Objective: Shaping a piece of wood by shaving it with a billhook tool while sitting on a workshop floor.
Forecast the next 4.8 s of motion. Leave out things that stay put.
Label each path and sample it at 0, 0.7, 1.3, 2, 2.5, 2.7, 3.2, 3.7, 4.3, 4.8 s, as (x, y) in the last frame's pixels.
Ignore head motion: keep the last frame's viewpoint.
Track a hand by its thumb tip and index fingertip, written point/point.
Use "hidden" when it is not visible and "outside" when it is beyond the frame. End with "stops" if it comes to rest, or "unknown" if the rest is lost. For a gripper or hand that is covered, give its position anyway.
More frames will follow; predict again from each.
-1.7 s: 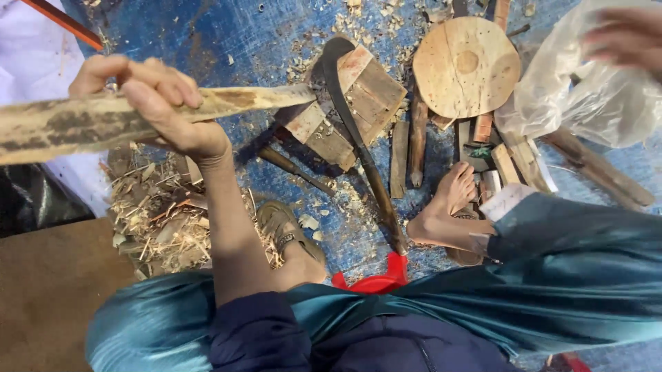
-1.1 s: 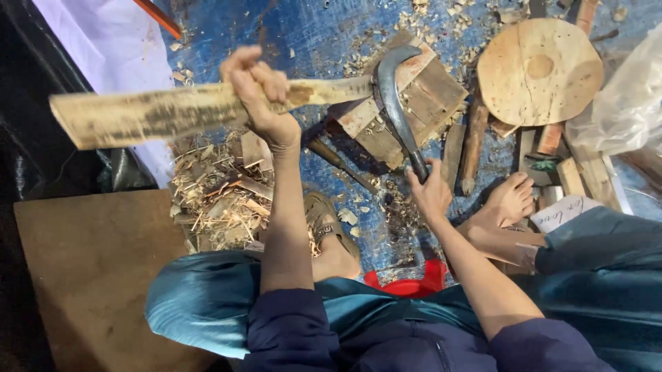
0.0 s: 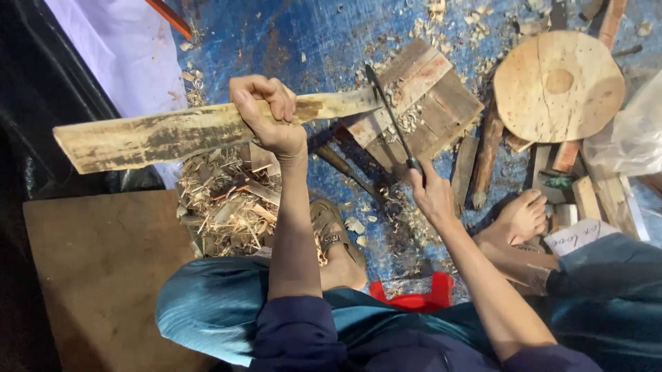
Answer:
long pale wooden slat: (217, 125) (217, 128) (217, 131) (219, 129) (218, 129) (216, 131) (219, 78) (217, 65) (209, 64) (201, 68)
long-handled curved billhook: (414, 167) (393, 170) (393, 169) (393, 163) (399, 166) (399, 170) (383, 173) (382, 176) (381, 181) (395, 174)
left hand: (232, 94)/(266, 89) (232, 95)/(264, 97) (241, 96)/(273, 103) (229, 97)/(263, 104) (226, 97)/(258, 104) (224, 98)/(252, 100) (238, 49)/(247, 62) (238, 43)/(248, 44) (228, 42)/(249, 58) (224, 44)/(238, 52)
right hand: (412, 172)/(413, 160) (393, 179)/(397, 163) (398, 177)/(399, 151) (393, 169)/(391, 146) (399, 172)/(396, 146) (401, 174)/(399, 147) (387, 176)/(387, 148) (386, 183)/(386, 155) (387, 190)/(385, 166) (398, 183)/(402, 156)

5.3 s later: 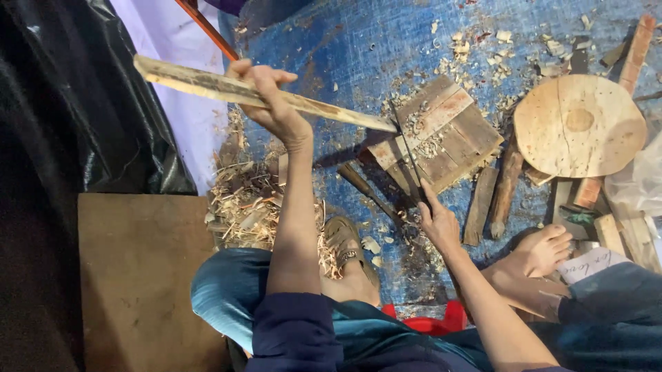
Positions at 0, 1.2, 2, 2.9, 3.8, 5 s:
long pale wooden slat: (264, 97) (275, 103) (270, 98) (266, 140) (262, 155) (308, 204)
long-handled curved billhook: (422, 191) (416, 190) (423, 190) (410, 193) (424, 188) (412, 176)
left hand: (262, 73)/(250, 61) (233, 78)/(250, 89) (236, 75)/(250, 86) (280, 113)/(302, 128) (298, 125)/(320, 135) (325, 157)/(346, 172)
right hand: (423, 207)/(425, 181) (416, 199)/(416, 171) (423, 199)/(426, 174) (408, 199)/(407, 173) (421, 194)/(420, 169) (412, 188)/(412, 161)

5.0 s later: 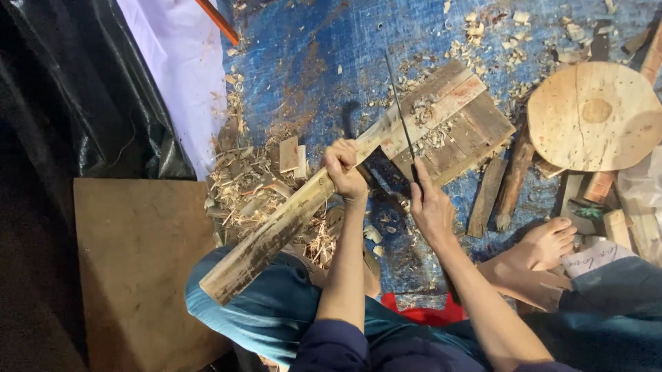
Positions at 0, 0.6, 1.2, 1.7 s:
long pale wooden slat: (308, 202) (311, 204) (305, 206) (289, 166)
left hand: (327, 154)/(348, 169) (327, 159)/(349, 174) (325, 157)/(346, 171) (352, 118)/(351, 122)

